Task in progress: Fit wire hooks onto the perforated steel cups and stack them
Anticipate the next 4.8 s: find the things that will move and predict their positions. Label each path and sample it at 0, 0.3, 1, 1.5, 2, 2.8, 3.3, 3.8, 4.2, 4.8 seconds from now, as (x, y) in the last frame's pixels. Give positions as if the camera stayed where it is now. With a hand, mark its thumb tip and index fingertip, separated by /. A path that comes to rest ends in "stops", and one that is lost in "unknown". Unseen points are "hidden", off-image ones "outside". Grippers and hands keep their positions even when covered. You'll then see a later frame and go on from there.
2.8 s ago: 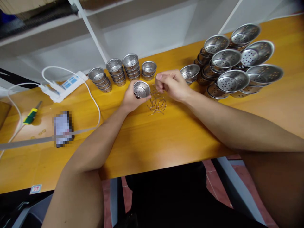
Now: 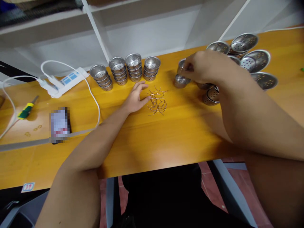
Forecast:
perforated steel cup: (183, 68) (147, 89) (146, 89) (144, 86) (140, 84) (161, 51) (151, 60) stops
perforated steel cup: (181, 82) (181, 82) (181, 82) (181, 82) (181, 82) (181, 82) (181, 82) (181, 82) (179, 79) (148, 93)
left hand: (149, 99)/(148, 87) (152, 99)/(146, 80) (150, 99)/(146, 81) (151, 97)/(142, 79) (147, 90)/(138, 80) (152, 98)/(147, 84) (151, 97)/(148, 88) (151, 98)/(149, 90) (151, 97)/(149, 89) (154, 104)/(149, 84)
right hand: (181, 73)/(183, 75) (155, 96)/(155, 93) (142, 88)/(155, 94) (152, 70)/(161, 84) (150, 95)/(162, 94) (147, 67)/(152, 55) (146, 70)/(149, 62) (147, 67)/(150, 49) (174, 84)/(177, 82) (153, 101)/(150, 104)

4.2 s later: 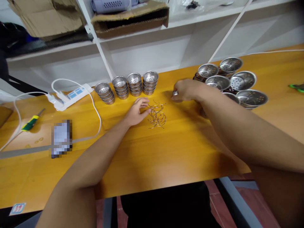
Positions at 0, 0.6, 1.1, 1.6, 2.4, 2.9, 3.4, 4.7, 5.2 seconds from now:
perforated steel cup: (176, 96) (148, 108) (144, 104) (148, 105) (141, 98) (151, 103) hidden (151, 74) (151, 74)
perforated steel cup: (208, 71) (208, 71) (208, 71) (208, 71) (208, 71) (208, 71) hidden hidden (163, 89)
left hand: (151, 110)/(149, 102) (154, 117)/(149, 98) (146, 111)/(146, 96) (150, 111)/(149, 96) (146, 103)/(138, 92) (153, 110)/(146, 95) (151, 105)/(147, 97) (149, 107)/(148, 98) (154, 111)/(149, 94)
right hand: (173, 98)/(175, 96) (153, 114)/(151, 116) (149, 118)/(141, 108) (144, 108)/(154, 111) (149, 108)/(155, 109) (144, 110)/(146, 93) unknown

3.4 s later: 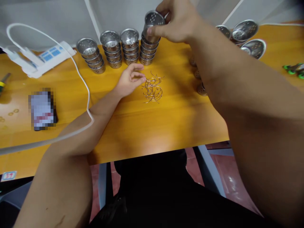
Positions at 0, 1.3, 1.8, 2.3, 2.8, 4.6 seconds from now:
perforated steel cup: hidden hidden (163, 53) (144, 75) (146, 77) (128, 17)
left hand: (146, 79)/(142, 68) (144, 81)/(144, 71) (148, 86)/(145, 65) (150, 88)/(149, 65) (152, 89)/(151, 67) (145, 76)/(139, 59)

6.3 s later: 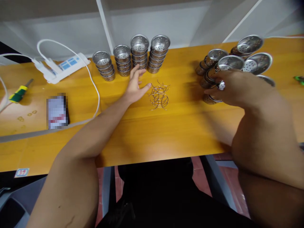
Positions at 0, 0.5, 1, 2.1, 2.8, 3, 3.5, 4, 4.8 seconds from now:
perforated steel cup: (222, 84) (222, 85) (225, 65) (148, 81) (148, 81) (146, 78) (150, 82) (125, 27) (121, 48)
left hand: (149, 84)/(147, 69) (151, 85)/(149, 70) (151, 85)/(149, 71) (153, 89)/(151, 72) (155, 89)/(150, 70) (153, 86)/(143, 69) (156, 90)/(151, 73) (152, 90)/(150, 77) (152, 89)/(151, 78)
right hand: (207, 93)/(210, 85) (215, 94)/(211, 85) (230, 70)/(225, 61) (147, 94)/(144, 91) (165, 61)/(169, 78) (155, 75)/(167, 83) (146, 92)/(148, 74) (128, 49)/(116, 14) (119, 61)/(119, 29)

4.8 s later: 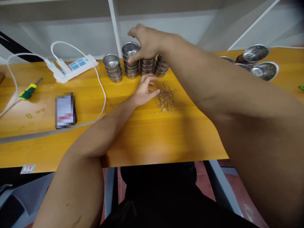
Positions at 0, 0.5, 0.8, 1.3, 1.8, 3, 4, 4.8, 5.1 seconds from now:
perforated steel cup: (230, 96) (230, 96) (226, 94) (191, 84) (158, 88) (162, 90) (104, 50) (108, 51) (111, 52)
left hand: (158, 92)/(157, 81) (158, 92)/(157, 81) (157, 92)/(158, 81) (161, 98)/(161, 81) (164, 98)/(161, 77) (165, 99)/(167, 82) (107, 71)/(94, 39) unknown
right hand: (129, 63)/(130, 33) (200, 82)/(208, 76) (204, 100)/(218, 96) (192, 93)/(190, 86) (164, 96)/(157, 93) (163, 91)/(171, 98) (168, 91)/(174, 95) (168, 93)/(171, 97) (163, 98)/(170, 98)

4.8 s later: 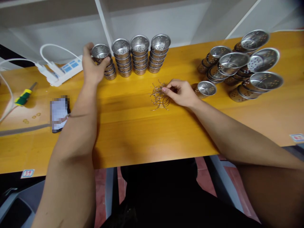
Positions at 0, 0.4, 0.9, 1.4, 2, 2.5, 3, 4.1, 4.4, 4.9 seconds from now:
perforated steel cup: (206, 89) (206, 89) (203, 89) (201, 89) (157, 87) (162, 90) (151, 83) (180, 62) (171, 63) (170, 64)
right hand: (161, 90)/(166, 93) (157, 95)/(165, 95) (178, 84)/(186, 81) (198, 92)/(202, 94) (154, 100)/(154, 95) (159, 87)/(172, 98) (163, 95)/(170, 99) (175, 69)/(177, 66) (168, 66)/(172, 65) (209, 48)/(223, 29)

